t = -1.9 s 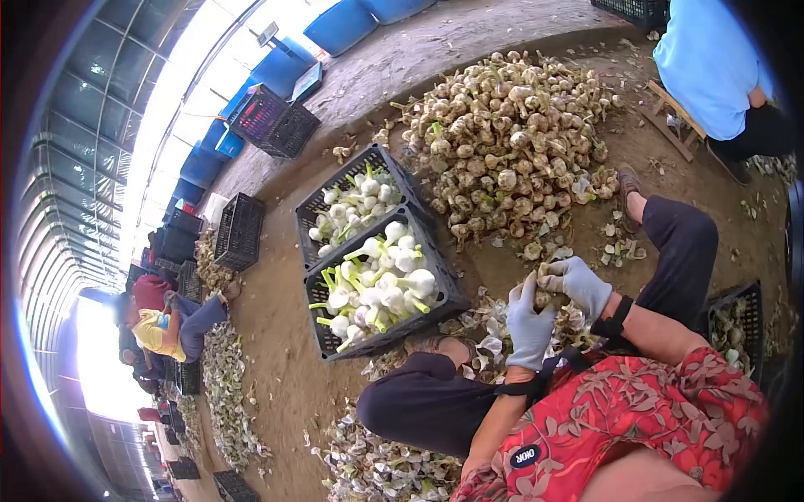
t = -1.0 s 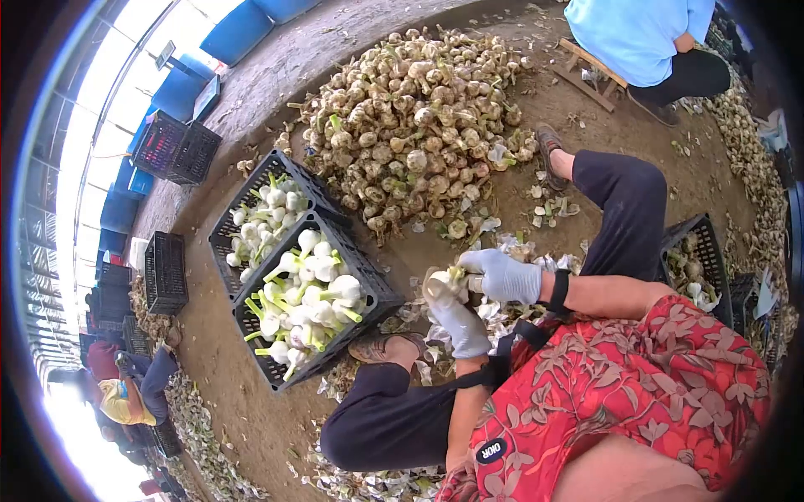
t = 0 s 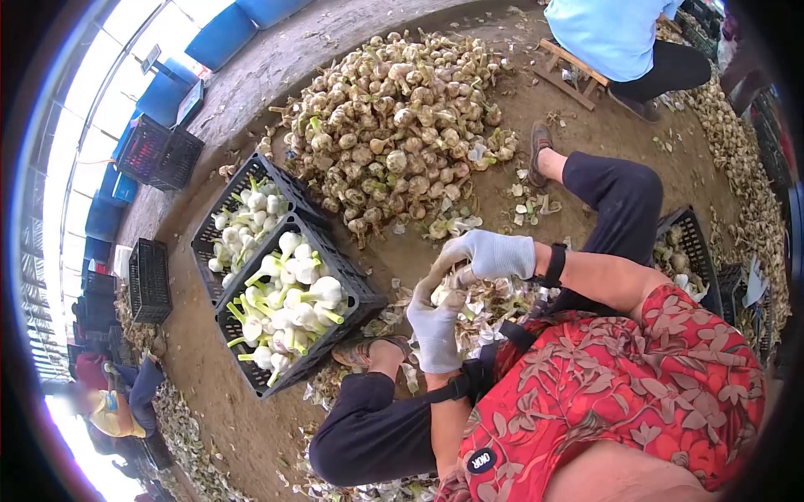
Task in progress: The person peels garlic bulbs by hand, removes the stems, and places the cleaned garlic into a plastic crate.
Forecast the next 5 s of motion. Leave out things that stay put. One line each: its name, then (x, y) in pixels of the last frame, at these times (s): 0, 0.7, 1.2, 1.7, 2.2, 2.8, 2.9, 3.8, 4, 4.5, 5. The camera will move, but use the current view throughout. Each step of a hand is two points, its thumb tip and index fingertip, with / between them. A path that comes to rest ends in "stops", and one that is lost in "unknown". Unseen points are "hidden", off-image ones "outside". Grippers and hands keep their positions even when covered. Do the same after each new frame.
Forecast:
garlic bulb with pale stem: (445, 292) (455, 289) hidden hidden hidden (422, 239) (416, 247) (419, 246) (425, 247) (409, 244) (435, 238)
left hand: (460, 284)/(443, 275) (476, 290)/(417, 259) (469, 272)/(449, 254) (490, 273)/(456, 253) (468, 235)/(440, 221) (397, 236)/(422, 214) (393, 244)/(415, 223) (430, 240)/(403, 236) (434, 241)/(407, 235) (391, 264)/(408, 232) (438, 240)/(418, 230)
right hand: (456, 284)/(437, 274) (456, 290)/(452, 275) (458, 301)/(461, 282) (491, 262)/(482, 261) (460, 183)/(461, 186) (420, 174)/(413, 180) (417, 195)/(410, 199) (434, 234)/(418, 228) (432, 232)/(427, 226) (434, 195)/(425, 195) (439, 231)/(434, 228)

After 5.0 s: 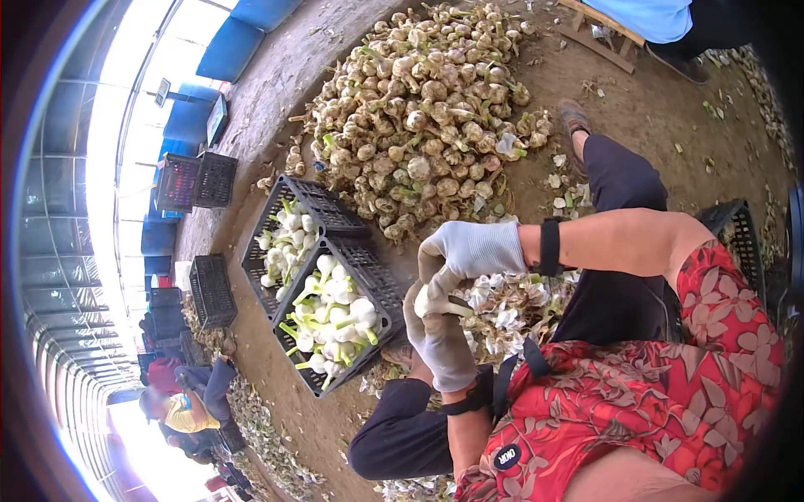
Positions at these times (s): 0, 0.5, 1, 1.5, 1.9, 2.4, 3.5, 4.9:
garlic bulb with pale stem: (431, 301) (426, 307) (415, 331) (432, 328) (427, 320) (430, 321) hidden hidden
left hand: (426, 315)/(421, 282) (415, 321)/(429, 287) (414, 322)/(418, 315) (403, 353)/(398, 319) (415, 321)/(405, 300) (409, 315)/(440, 279) (502, 225)/(485, 205) (501, 271)/(490, 247)
right hand: (431, 299)/(433, 286) (434, 289)/(434, 281) (417, 320)/(408, 320) (420, 297)/(421, 290) (435, 332)/(426, 327) (458, 281)/(447, 282) (517, 81)/(505, 83) (554, 66)/(551, 69)

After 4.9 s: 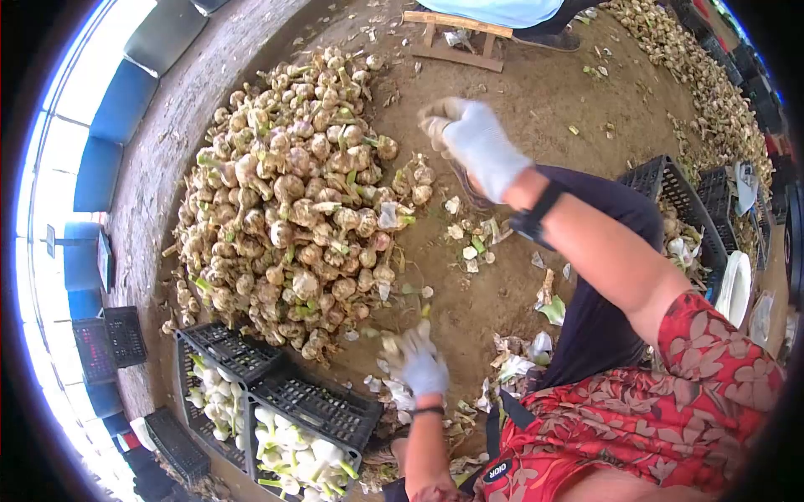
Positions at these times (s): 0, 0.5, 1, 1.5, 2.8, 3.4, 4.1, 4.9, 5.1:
garlic bulb with short green stem: hidden hidden (414, 396) (396, 433) (425, 460) (417, 458) (455, 455) (447, 456) (424, 448)
left hand: (438, 352)/(415, 333) (447, 394)/(430, 390) (413, 390)/(401, 389) (383, 449)/(394, 423) (448, 458)/(402, 460) (401, 480)/(415, 449) (434, 468)/(434, 441) (429, 467)/(427, 450) (426, 473)/(409, 452)
right hand: (424, 120)/(419, 124) (384, 174)/(392, 163) (350, 289)/(369, 264) (391, 422)/(380, 382) (426, 455)/(423, 449) (440, 442)/(428, 435) (476, 370)/(463, 347) (452, 444)/(447, 433) (445, 440)/(442, 430)

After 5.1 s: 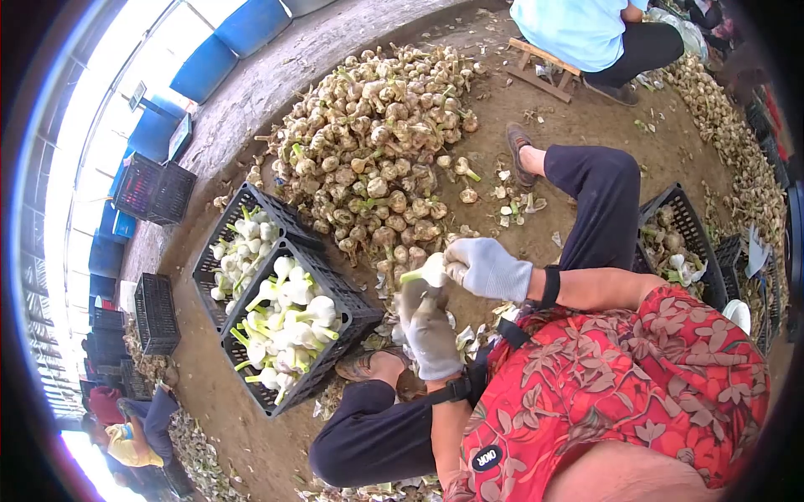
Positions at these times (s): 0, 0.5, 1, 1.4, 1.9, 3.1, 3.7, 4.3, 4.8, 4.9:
garlic bulb with short green stem: (432, 270) (410, 306) (404, 320) (427, 304) (422, 302) hidden (471, 335) hidden hidden hidden
garlic bulb with long green stem: (473, 249) (473, 249) (473, 249) (467, 257) (419, 283) (411, 292) (472, 299) (467, 294) (455, 287) (453, 292)
left hand: (424, 294)/(418, 271) (394, 303)/(400, 286) (379, 309)/(390, 301) (413, 289)/(409, 284) (439, 290)/(405, 277) (412, 300)/(414, 289) (466, 307)/(476, 293) (473, 303)/(454, 291) (471, 300)/(464, 294) (466, 305)/(458, 296)
right hand: (452, 270)/(451, 264) (458, 244)/(454, 248) (464, 226)/(468, 221) (460, 257)/(462, 247) (410, 285)/(417, 278) (429, 289)/(423, 282) (423, 231)/(419, 239) (491, 272)/(458, 245) (427, 235)/(424, 234) (429, 196)/(427, 195)

